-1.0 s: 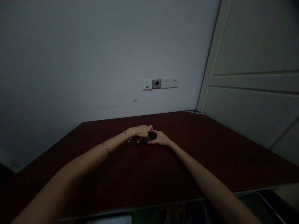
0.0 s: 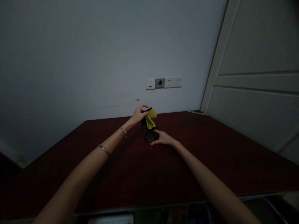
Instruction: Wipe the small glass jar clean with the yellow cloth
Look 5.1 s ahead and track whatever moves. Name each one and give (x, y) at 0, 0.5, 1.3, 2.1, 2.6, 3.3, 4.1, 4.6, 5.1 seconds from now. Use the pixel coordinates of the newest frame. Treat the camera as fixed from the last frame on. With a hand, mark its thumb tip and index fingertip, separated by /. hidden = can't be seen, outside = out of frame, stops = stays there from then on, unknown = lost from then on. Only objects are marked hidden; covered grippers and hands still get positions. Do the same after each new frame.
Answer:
yellow and dark gray cloth: (149, 118) (156, 118) (152, 128) (155, 128) (154, 129) (155, 132) (150, 131) stops
left hand: (149, 113)/(148, 108) (154, 113)/(152, 107) (153, 139)/(149, 124) (153, 143)/(151, 129) (154, 142)/(150, 131) (154, 141)/(150, 131) stops
right hand: (152, 145)/(151, 131) (158, 120)/(157, 116) (156, 127)/(149, 124) (151, 139)/(150, 139) (152, 139)/(151, 137) (154, 131)/(151, 132) (155, 129)/(146, 128) (154, 133)/(146, 133) (159, 134)/(147, 130)

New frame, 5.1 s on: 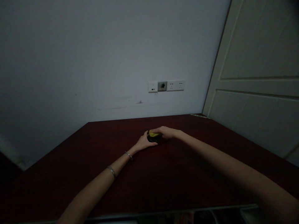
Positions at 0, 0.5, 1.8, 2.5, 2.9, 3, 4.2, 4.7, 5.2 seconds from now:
yellow and dark gray cloth: (155, 134) (160, 135) (163, 135) (163, 131) (156, 130) (154, 131) (149, 134) (148, 134) (151, 137)
left hand: (157, 144)/(151, 131) (157, 144)/(149, 130) (158, 144)/(150, 131) (151, 137)/(148, 127) (150, 127)/(151, 124) (151, 127)/(152, 125) (145, 136)/(151, 131) (144, 137)/(152, 132) (145, 140)/(151, 138)
right hand: (162, 137)/(150, 133) (166, 138)/(154, 132) (166, 137)/(158, 129) (163, 132)/(163, 125) (156, 130)/(156, 122) (154, 131)/(155, 123) (153, 146)/(156, 128) stops

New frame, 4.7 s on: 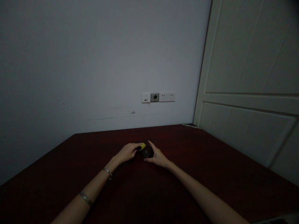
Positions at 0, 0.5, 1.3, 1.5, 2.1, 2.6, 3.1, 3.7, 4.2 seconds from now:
yellow and dark gray cloth: (141, 147) (143, 150) (146, 154) (146, 156) (141, 142) (150, 143) (149, 148) (144, 153) (147, 153)
left hand: (136, 150)/(144, 145) (137, 154)/(143, 152) (141, 157)/(145, 157) (144, 157)/(147, 158) (141, 138)/(142, 134) (146, 142)/(145, 135) (148, 162)/(142, 141) (149, 161)/(146, 148) (148, 161)/(145, 147)
right hand: (145, 161)/(148, 141) (145, 161)/(148, 141) (146, 161)/(148, 141) (146, 160)/(148, 141) (150, 159)/(149, 139) (150, 142)/(150, 137) (154, 151)/(145, 144) (151, 157)/(139, 153) (156, 155)/(144, 153)

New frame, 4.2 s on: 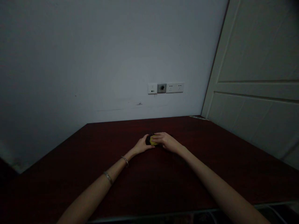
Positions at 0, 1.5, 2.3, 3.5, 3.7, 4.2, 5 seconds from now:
yellow and dark gray cloth: (154, 141) (161, 133) (164, 139) (163, 136) (160, 136) (160, 136) (154, 140)
right hand: (163, 143)/(151, 141) (166, 135)/(157, 129) (169, 140)/(159, 137) (168, 138)/(158, 131) (166, 139)/(156, 132) (165, 139)/(156, 136) (161, 143)/(150, 137)

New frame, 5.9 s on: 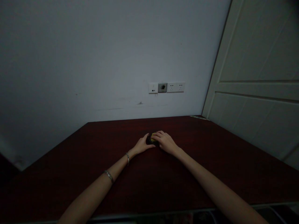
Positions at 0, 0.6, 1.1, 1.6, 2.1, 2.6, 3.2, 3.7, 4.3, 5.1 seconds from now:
yellow and dark gray cloth: (155, 138) (155, 139) (153, 131) (151, 130) (151, 132) (161, 127) (165, 130) (166, 130) (166, 130) (157, 132)
right hand: (159, 142)/(151, 138) (160, 141)/(152, 140) (157, 133)/(150, 130) (153, 136)/(149, 135) (151, 136)/(148, 135) (163, 127)/(156, 120) (166, 130)/(164, 123) (167, 129)/(165, 122) (167, 130)/(165, 123) (161, 134)/(153, 125)

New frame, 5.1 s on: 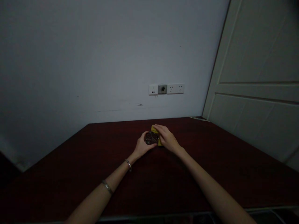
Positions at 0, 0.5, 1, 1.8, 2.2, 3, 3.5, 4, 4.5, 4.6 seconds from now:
yellow and dark gray cloth: (157, 133) (153, 131) (150, 133) (149, 133) (154, 140) (160, 136) (159, 138) (160, 135) stops
small glass jar: (151, 138) (148, 137) (146, 137) (146, 137) (144, 136) (150, 135) (147, 134) (150, 134) stops
left hand: (156, 144)/(149, 132) (155, 142)/(146, 131) (153, 142)/(146, 131) (153, 143)/(147, 130) (152, 141)/(146, 130) (154, 142)/(147, 131) (152, 138)/(146, 129) stops
right hand: (161, 135)/(153, 126) (161, 139)/(149, 131) (161, 142)/(147, 134) (162, 144)/(145, 136) (159, 141)/(147, 132) (161, 136)/(155, 126) (162, 138)/(152, 128) (163, 137)/(154, 126) (163, 133)/(158, 122) (161, 133)/(157, 122)

